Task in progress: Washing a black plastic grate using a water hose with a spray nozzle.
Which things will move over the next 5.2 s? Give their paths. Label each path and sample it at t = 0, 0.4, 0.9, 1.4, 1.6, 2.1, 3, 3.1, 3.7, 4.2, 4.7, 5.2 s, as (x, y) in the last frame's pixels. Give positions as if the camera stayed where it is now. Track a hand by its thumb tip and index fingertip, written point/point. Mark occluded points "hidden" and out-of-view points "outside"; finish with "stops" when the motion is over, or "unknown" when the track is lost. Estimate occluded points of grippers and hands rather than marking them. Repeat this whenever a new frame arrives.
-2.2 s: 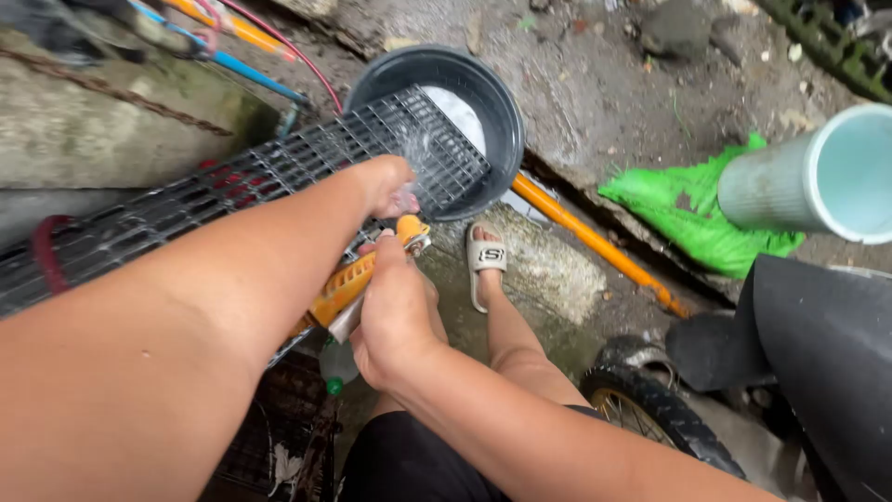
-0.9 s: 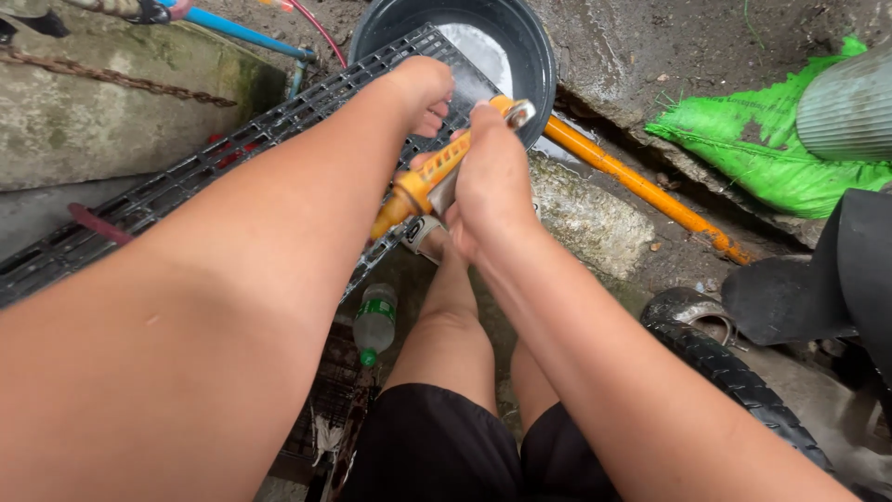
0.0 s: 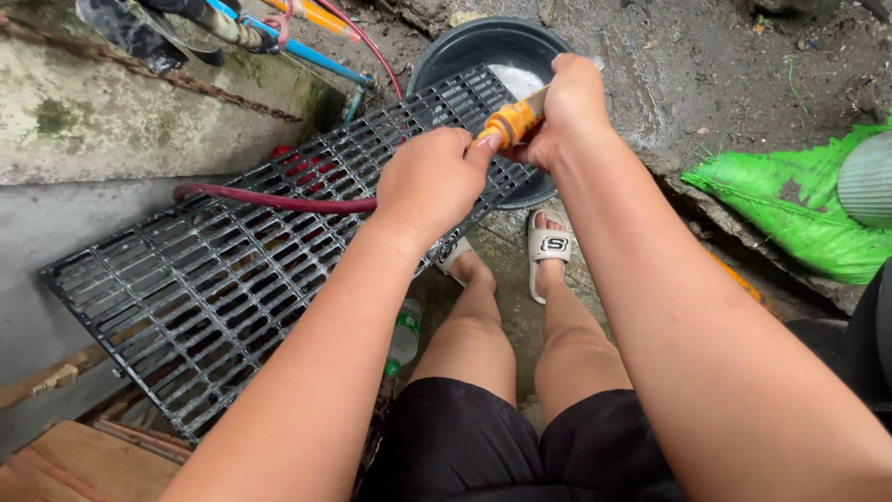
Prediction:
red hose with orange spray nozzle: (519, 120) (511, 84) (492, 50) (488, 140) (502, 159) (504, 175) (524, 175) (522, 177) (460, 187) (468, 185) (505, 139) (516, 241)
left hand: (492, 138)/(465, 170) (493, 101)/(475, 140) (481, 67)/(465, 105) (500, 61)/(526, 116) (545, 96)/(555, 110) (531, 122)/(538, 116) (498, 118)/(502, 124) (491, 114)/(495, 121) (436, 119)/(440, 126) (451, 114)/(452, 132) (482, 122)/(468, 152) (506, 231)/(480, 246)
right hand: (553, 60)/(517, 80) (529, 21)/(511, 56) (499, 9)/(496, 27) (488, 110)/(476, 128) (497, 137)/(499, 130) (491, 167)/(500, 155) (510, 162)/(502, 162) (508, 160)/(499, 161) (449, 158)/(448, 171) (474, 128)/(467, 154) (609, 57)/(504, 102) (517, 142)/(533, 170)

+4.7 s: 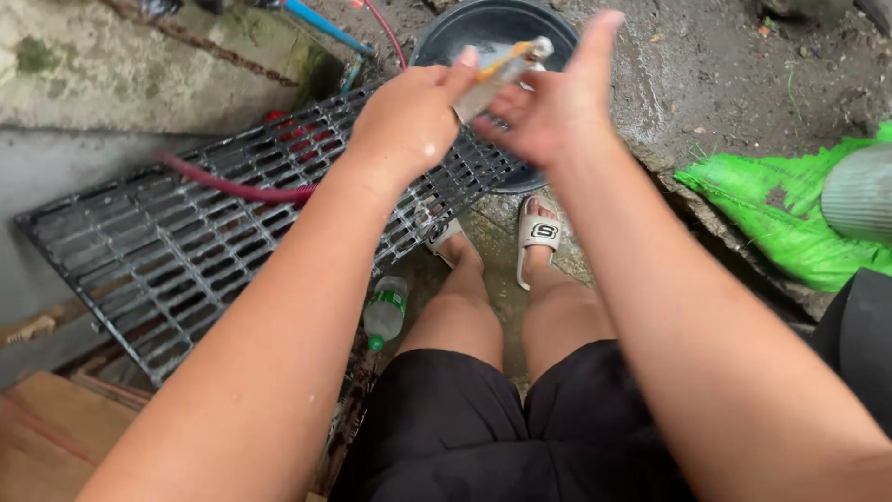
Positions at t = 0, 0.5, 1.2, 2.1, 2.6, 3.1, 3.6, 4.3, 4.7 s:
red hose with orange spray nozzle: (488, 81) (491, 174) (484, 194) (464, 201) (467, 185) (470, 200) (484, 190) (488, 201) (483, 194)
left hand: (467, 55)/(453, 96) (482, 158)/(457, 183) (478, 187)/(456, 199) (460, 191)/(440, 207) (460, 183)/(432, 196) (470, 194)/(436, 197) (475, 185)/(457, 193) (478, 193)/(455, 211) (475, 186)/(451, 227)
right hand: (591, 15)/(492, 59) (502, 101)/(516, 130) (505, 137)/(495, 144) (471, 104)/(463, 112) (471, 100)/(488, 152) (509, 170)/(522, 179) (519, 121)/(511, 140) (515, 140)/(506, 159) (536, 129)/(545, 132)

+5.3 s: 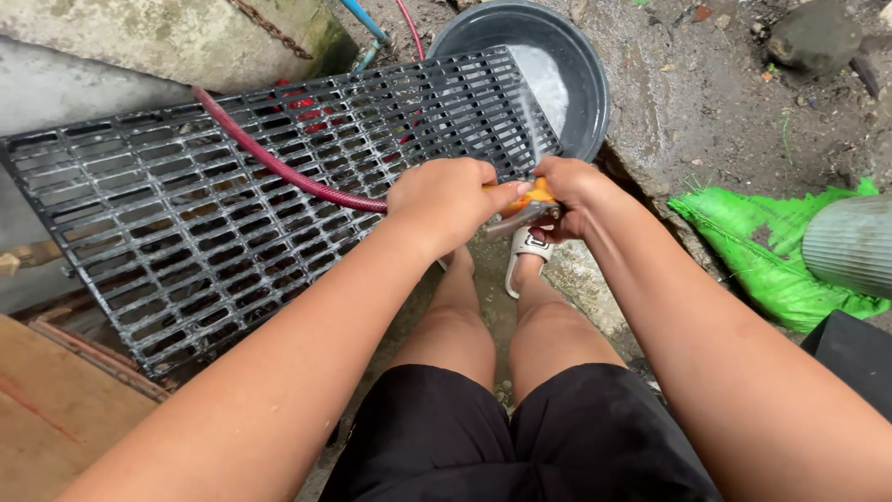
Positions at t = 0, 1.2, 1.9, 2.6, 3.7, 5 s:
red hose with orange spray nozzle: (521, 202) (538, 170) (544, 163) (531, 146) (511, 127) (459, 190)
left hand: (520, 189)/(491, 200) (539, 144)/(510, 190) (546, 129)/(511, 157) (526, 114)/(488, 141) (497, 89)/(460, 115) (510, 98)/(506, 112)
right hand: (533, 170)/(525, 187) (565, 149)/(562, 148) (572, 139)/(568, 144) (561, 114)/(552, 119) (535, 90)/(531, 94) (475, 167)/(480, 158)

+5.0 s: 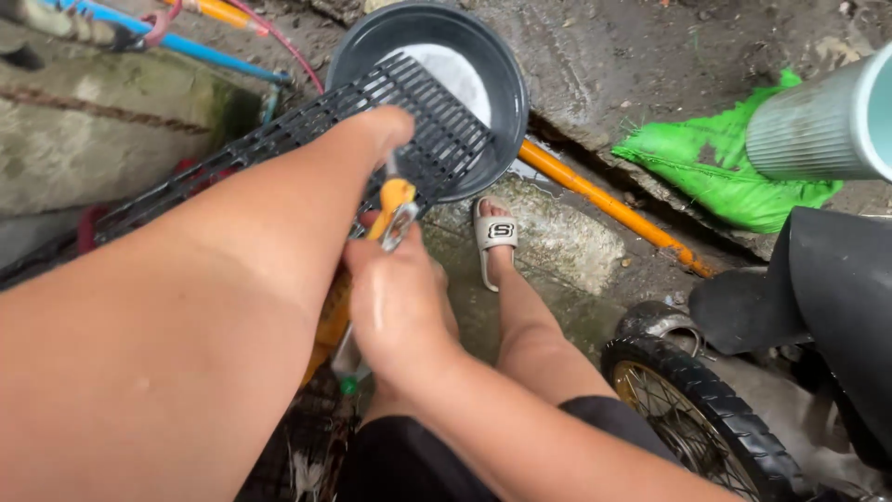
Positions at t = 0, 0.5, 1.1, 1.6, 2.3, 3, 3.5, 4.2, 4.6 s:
red hose with orange spray nozzle: (357, 272) (381, 250) (396, 193) (485, 172) (317, 297) (284, 390) (381, 425) outside outside
black plastic grate: (279, 146) (279, 146) (279, 146) (279, 146) (279, 146) (148, 320) (75, 404) outside (272, 344)
left hand: (419, 100)/(422, 113) (408, 111)/(420, 115) (360, 168)/(346, 206) (449, 306)/(415, 318) outside outside outside outside outside
right hand: (363, 244)/(371, 225) (390, 206)/(398, 194) (420, 121)/(401, 151) (501, 67)/(476, 114) (329, 239)/(285, 255) (279, 344)/(269, 357) (390, 396)/(373, 387) outside outside

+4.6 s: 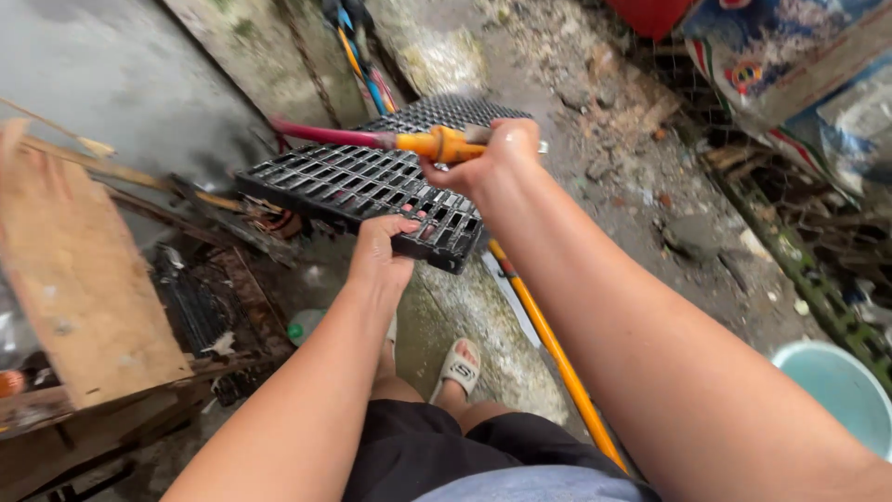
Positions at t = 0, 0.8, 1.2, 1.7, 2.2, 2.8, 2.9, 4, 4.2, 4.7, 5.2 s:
red hose with orange spray nozzle: (454, 145) (449, 200) (447, 206) (427, 197) (425, 193) (422, 198) (430, 198) (473, 207) (472, 204) (478, 184) (460, 174)
black plastic grate: (397, 174) (442, 206) (424, 204) (446, 202) (449, 206) (454, 201) (450, 199) (435, 205) (436, 204) (435, 208) (428, 212)
left hand: (409, 223)/(404, 210) (430, 279)/(430, 282) (384, 245)/(394, 253) (414, 250)/(399, 257) (412, 261)/(415, 266) (411, 264)/(419, 271) (408, 266)/(417, 270) (382, 246)/(388, 246) (384, 247)/(390, 247) (375, 245)/(386, 251) (373, 242)/(386, 250)
right hand: (491, 128)/(475, 129) (464, 179)/(459, 184) (461, 189)/(435, 191) (443, 178)/(438, 183) (441, 172)/(439, 176) (439, 176)/(436, 180) (448, 175)/(444, 180) (494, 185)/(491, 191) (494, 184)/(489, 189) (499, 161)/(494, 169) (484, 143)/(463, 152)

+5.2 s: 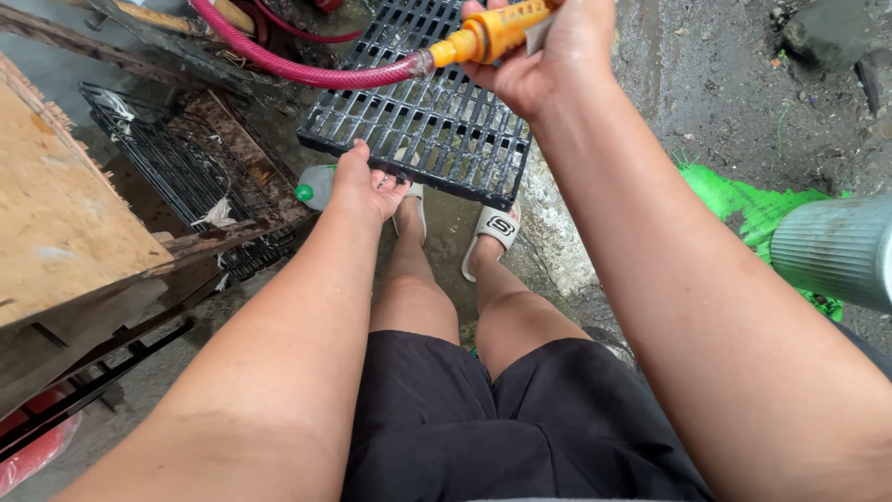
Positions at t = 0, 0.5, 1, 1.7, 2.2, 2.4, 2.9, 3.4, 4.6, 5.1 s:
red hose with orange spray nozzle: (505, 28) (559, 37) (508, 45) (353, 42) (359, 65) (343, 86) (380, 77) (482, 84) (367, 139) (240, 115)
black plastic grate: (439, 77) (439, 84) (442, 91) (492, 43) (491, 51) (470, 51) (496, 50) (465, 45) (476, 74) (487, 46)
left hand: (358, 139)/(379, 147) (357, 139)/(381, 150) (362, 143)/(384, 153) (371, 146)/(394, 160) (374, 135)/(397, 145) (392, 123)/(409, 109) (380, 132)/(399, 134) (371, 126)/(393, 142) (345, 126)/(374, 111) (388, 167)/(427, 156)
right hand: outside outside outside outside (393, 8)/(388, 22) (377, 35)/(372, 50) (412, 23)/(408, 36) (523, 35)/(514, 49) (407, 90)/(400, 97) (285, 51)/(265, 63)

